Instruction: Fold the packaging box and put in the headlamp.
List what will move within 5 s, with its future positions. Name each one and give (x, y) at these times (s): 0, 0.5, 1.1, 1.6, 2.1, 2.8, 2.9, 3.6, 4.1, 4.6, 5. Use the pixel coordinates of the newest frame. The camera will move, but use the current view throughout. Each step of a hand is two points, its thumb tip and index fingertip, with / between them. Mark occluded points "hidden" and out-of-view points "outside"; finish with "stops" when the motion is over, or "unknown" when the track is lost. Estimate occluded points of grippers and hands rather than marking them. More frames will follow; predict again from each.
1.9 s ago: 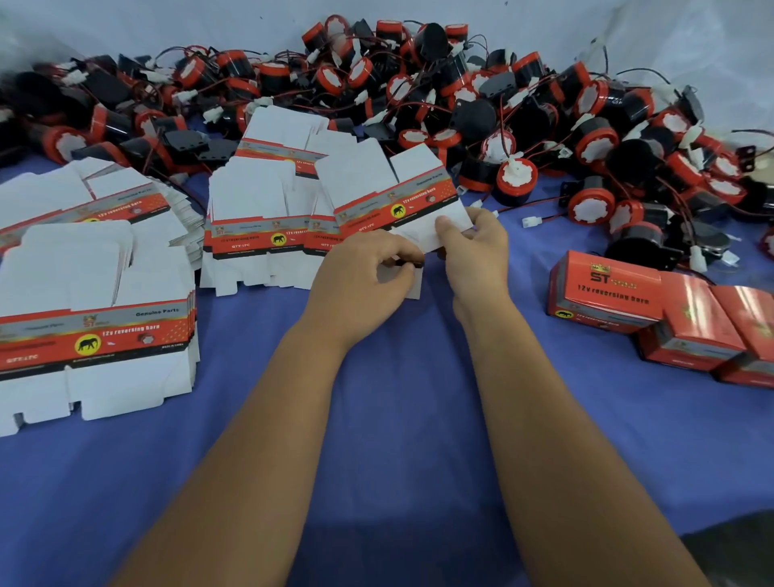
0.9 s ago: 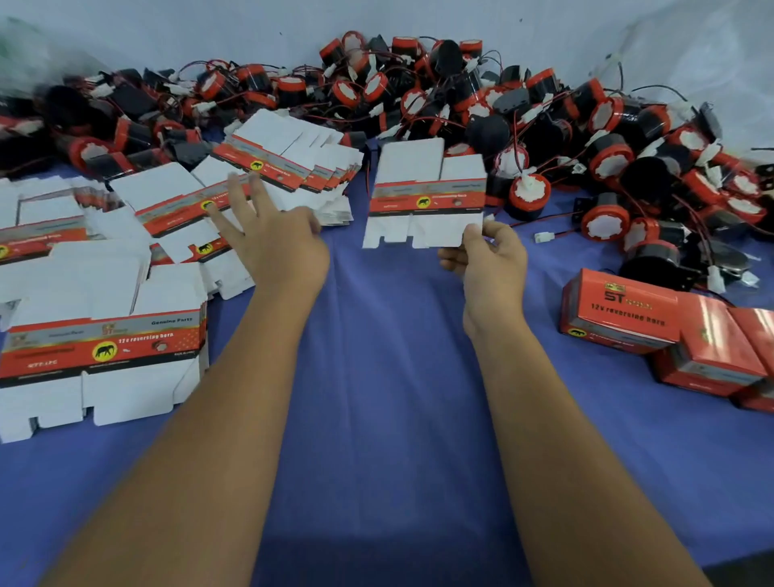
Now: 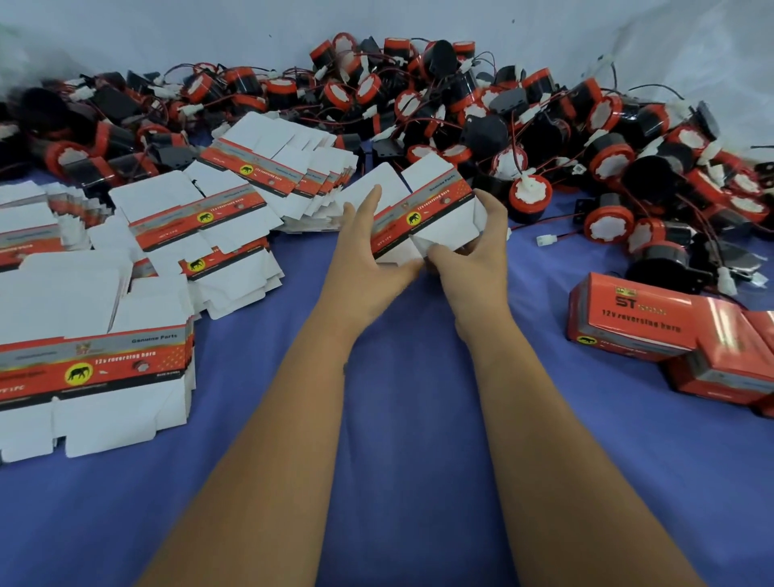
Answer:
red and white packaging box: (415, 212) (400, 233) (386, 232) (386, 234) (391, 238) (390, 242) (391, 242) (395, 254) (397, 245) (405, 219) (400, 236)
left hand: (422, 255)/(377, 185) (383, 217)/(365, 170) (382, 220)/(361, 193) (354, 196)/(356, 212) (341, 194)/(394, 191) (358, 218)/(369, 187) (357, 215)/(370, 187) (372, 220)/(387, 214) (383, 244)/(391, 206) (388, 209)/(346, 158) (395, 244)/(372, 191)
right hand: (430, 250)/(470, 192) (420, 241)/(426, 231) (422, 231)/(411, 206) (402, 220)/(394, 215) (408, 235)/(407, 217) (402, 226)/(397, 192) (402, 229)/(398, 188) (417, 233)/(397, 222) (404, 248)/(409, 213) (431, 216)/(437, 177) (436, 234)/(444, 198)

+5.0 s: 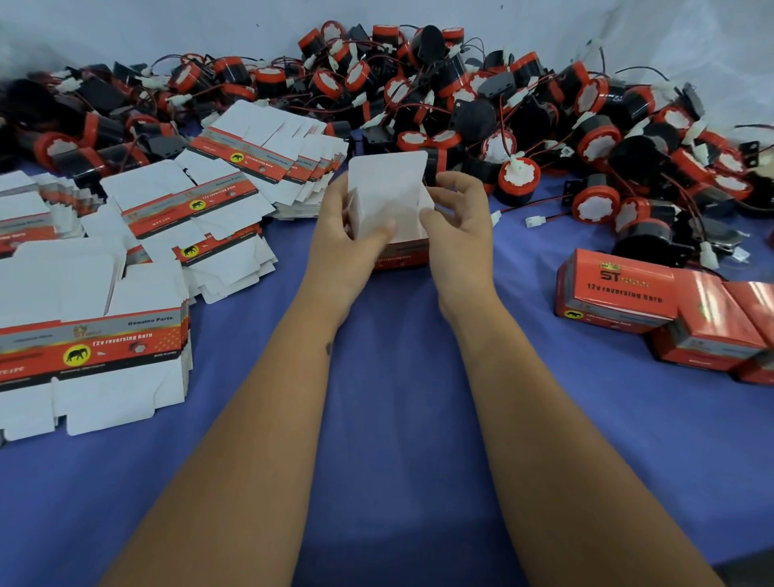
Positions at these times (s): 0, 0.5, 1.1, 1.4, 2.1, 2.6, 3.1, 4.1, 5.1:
red and white packaging box: (391, 218) (376, 214) (380, 214) (379, 214) (376, 207) (383, 209) (387, 231) (388, 223) (397, 227)
red and black wired horn: (516, 179) (518, 172) (485, 183) (472, 189) (383, 208) (376, 222) (369, 231) (387, 226) (392, 229)
left hand: (386, 226)/(362, 174) (340, 231)/(345, 181) (348, 229)/(345, 185) (361, 215)/(362, 179) (393, 246)/(367, 194) (391, 247)/(365, 197) (378, 257)/(373, 201) (378, 227)/(393, 219) (401, 217)/(387, 200)
right hand: (426, 215)/(433, 178) (475, 191)/(515, 159) (467, 200)/(494, 171) (445, 196)/(483, 173) (369, 219)/(394, 197) (375, 211)/(374, 218) (461, 188)/(463, 183) (380, 209)/(363, 205) (430, 193)/(428, 186)

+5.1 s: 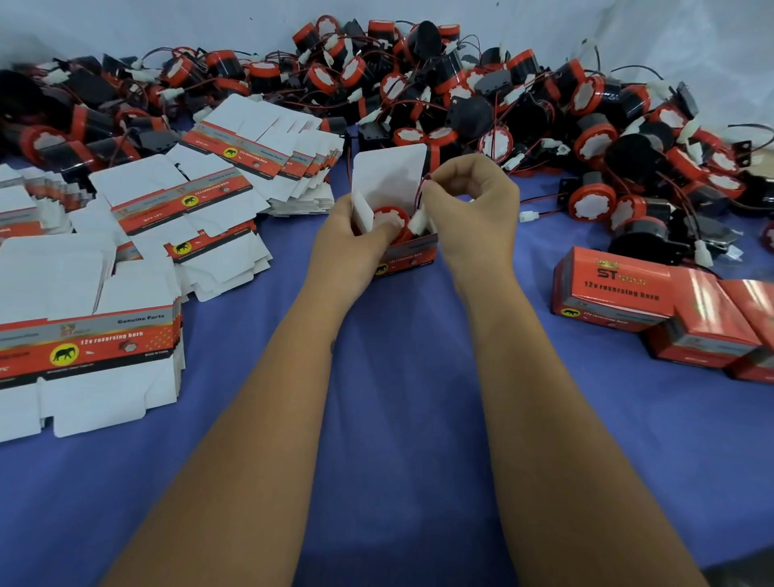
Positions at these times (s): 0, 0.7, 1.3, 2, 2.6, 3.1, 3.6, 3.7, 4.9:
red and black wired horn: (389, 225) (388, 226) (382, 231) (386, 236) (379, 233) (374, 232) stops
left hand: (398, 214)/(384, 197) (392, 224)/(376, 191) (385, 223)/(379, 191) (393, 230)/(391, 197) (381, 220)/(366, 193) (378, 222)/(368, 200) (409, 220)/(373, 201) (403, 216)/(376, 201) (361, 198)/(395, 199)
right hand: (427, 190)/(426, 182) (423, 222)/(392, 213) (418, 194)/(416, 186) (411, 192)/(404, 184) (416, 223)/(397, 217) (421, 207)/(409, 184) (422, 204)/(415, 205) (420, 202)/(406, 207) (399, 212)/(397, 218)

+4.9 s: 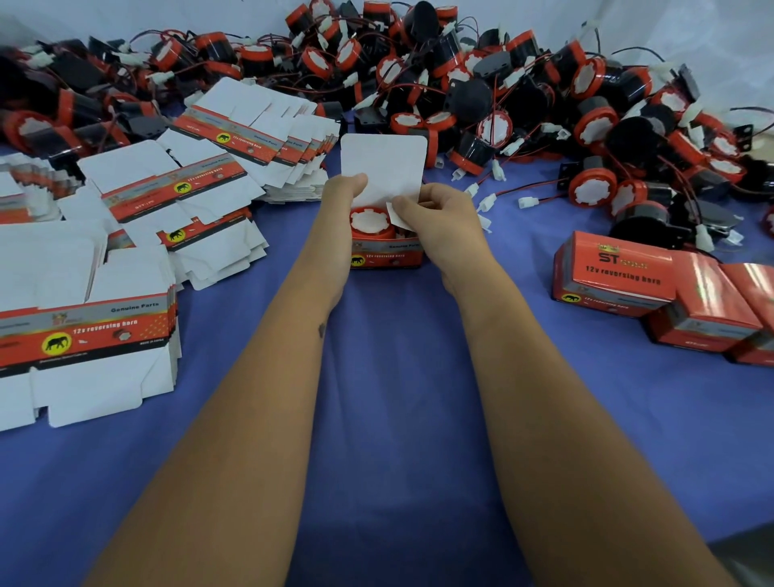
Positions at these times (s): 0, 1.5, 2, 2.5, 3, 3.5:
red and white packaging box: (386, 220) (382, 233) stops
left hand: (359, 183)/(394, 184) (366, 221)/(373, 201) (363, 227)/(372, 193) (370, 243)/(377, 196) (368, 252)/(374, 200) (352, 216)/(366, 187)
right hand: (398, 198)/(395, 204) (414, 217)/(394, 202) (390, 232)/(395, 196) (389, 226)/(391, 194) (395, 213)/(391, 195) (394, 212)/(391, 194)

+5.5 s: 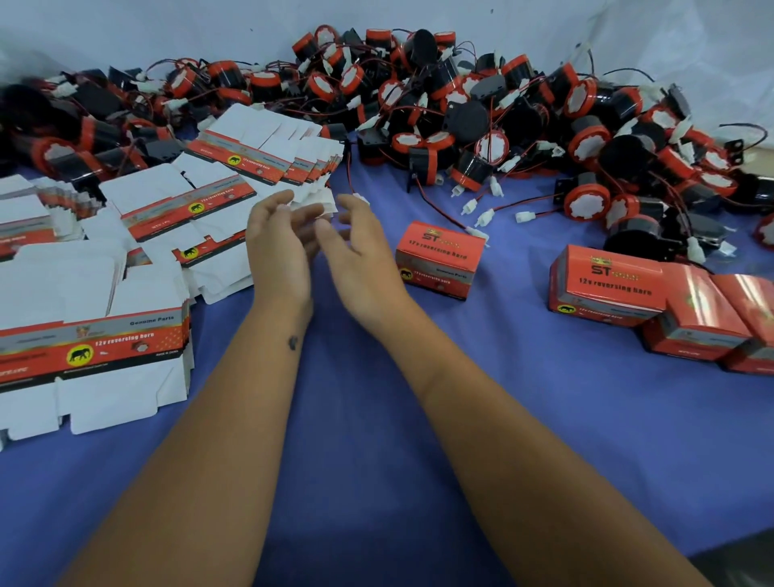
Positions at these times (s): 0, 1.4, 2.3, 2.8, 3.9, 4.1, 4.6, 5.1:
red and white packaging box: hidden (338, 189) (367, 204) (407, 214) (371, 202) (363, 212) (381, 211) (381, 217)
left hand: (286, 217)/(294, 195) (346, 248)/(361, 209) (353, 221)/(322, 165) (392, 231)/(391, 175) (347, 183)/(346, 172) (339, 172)/(338, 165) (317, 172)/(370, 173) (364, 200)/(363, 176)
right hand: (319, 223)/(335, 196) (385, 236)/(373, 210) (417, 204)/(413, 217) (456, 184)/(439, 189) (373, 212)/(397, 157) (362, 207)/(376, 166) (377, 197)/(386, 178) (379, 200)/(381, 182)

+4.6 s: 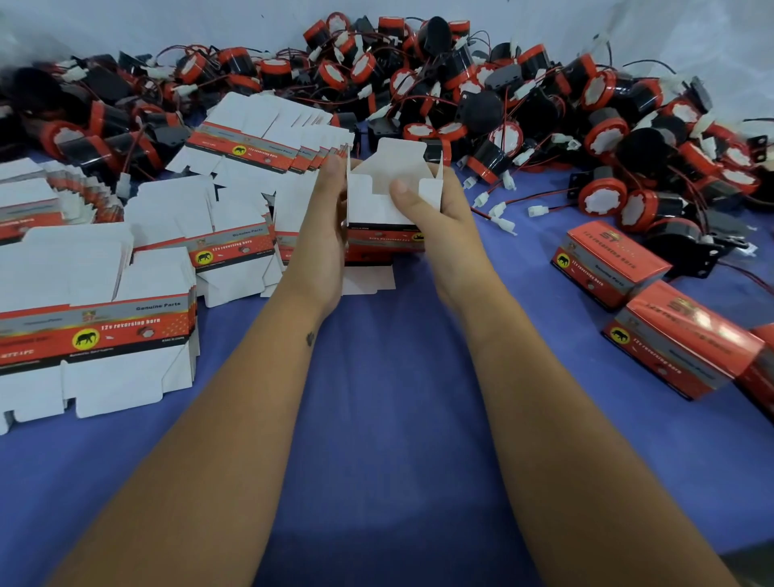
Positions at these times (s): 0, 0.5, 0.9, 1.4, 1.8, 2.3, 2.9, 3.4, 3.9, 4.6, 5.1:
red and white packaging box: (392, 200) (392, 206) (384, 204) (381, 205) (384, 214) (390, 226) (347, 162) (338, 165) (365, 185) (373, 200) (374, 206)
red and black wired horn: (438, 151) (438, 151) (438, 151) (438, 151) (438, 151) (438, 151) (438, 151) (426, 200) (426, 212) (377, 195) (374, 220)
left hand: (327, 158)/(382, 161) (374, 189)/(374, 163) (363, 189)/(359, 163) (361, 195)/(358, 156) (372, 201)/(367, 159) (358, 175)/(379, 167) (364, 195)/(322, 179) (355, 195)/(311, 182) (387, 223)/(328, 185) (389, 238)/(358, 197) (394, 233)/(362, 196)
right hand: (388, 185)/(398, 167) (390, 189)/(393, 171) (409, 186)/(387, 168) (395, 201)/(395, 166) (395, 211)/(394, 168) (427, 173)/(404, 183) (464, 216)/(481, 181) (494, 241)/(478, 245) (414, 217)/(433, 205) (390, 227)/(380, 191) (404, 196)/(405, 194)

